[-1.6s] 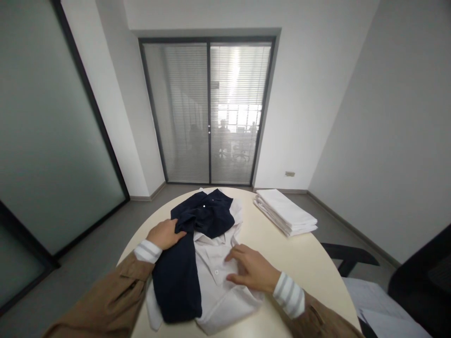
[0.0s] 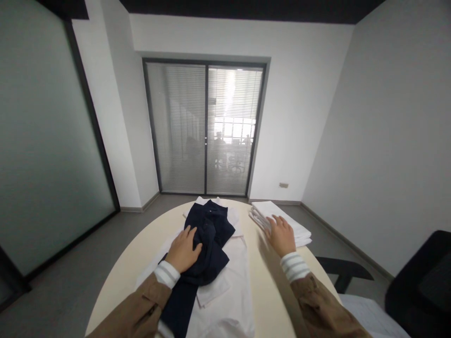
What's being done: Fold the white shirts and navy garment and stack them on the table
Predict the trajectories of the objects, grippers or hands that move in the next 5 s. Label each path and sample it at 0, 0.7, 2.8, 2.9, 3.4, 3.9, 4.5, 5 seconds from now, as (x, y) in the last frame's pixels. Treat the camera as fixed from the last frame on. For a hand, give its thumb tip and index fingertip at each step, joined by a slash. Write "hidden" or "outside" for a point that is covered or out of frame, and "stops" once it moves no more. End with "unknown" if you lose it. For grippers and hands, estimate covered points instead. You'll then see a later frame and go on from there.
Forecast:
navy garment: (201, 249) (209, 211) stops
white shirt: (282, 219) (267, 202) (202, 271) (206, 272) (213, 270) (217, 261) (216, 232) (202, 237)
left hand: (201, 244)/(196, 229) (219, 256)/(213, 231) (164, 242)/(161, 249) (174, 251)/(173, 236) (185, 232)/(185, 236) (201, 270)/(205, 249) (207, 251)/(221, 241) (198, 264)/(202, 233)
right hand: (268, 229)/(268, 219) (300, 198)/(291, 193) (251, 222)/(266, 218) (245, 234)/(259, 216) (248, 248)/(246, 246) (246, 236)/(251, 234) (245, 216)/(243, 204) (213, 230)/(219, 219)

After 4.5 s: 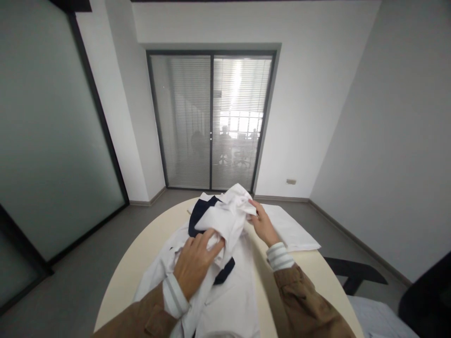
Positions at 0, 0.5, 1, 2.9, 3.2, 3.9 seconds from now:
white shirt: (218, 230) (205, 234) (203, 245) (213, 264) (211, 257) (216, 243)
left hand: (210, 250)/(224, 240) (201, 261)/(205, 230) (200, 243)/(195, 224) (212, 258)/(203, 228) (202, 261)/(204, 225) (219, 261)/(225, 248)
right hand: (249, 214)/(247, 202) (216, 227)/(222, 216) (215, 234)/(220, 216) outside outside (285, 230)/(285, 230)

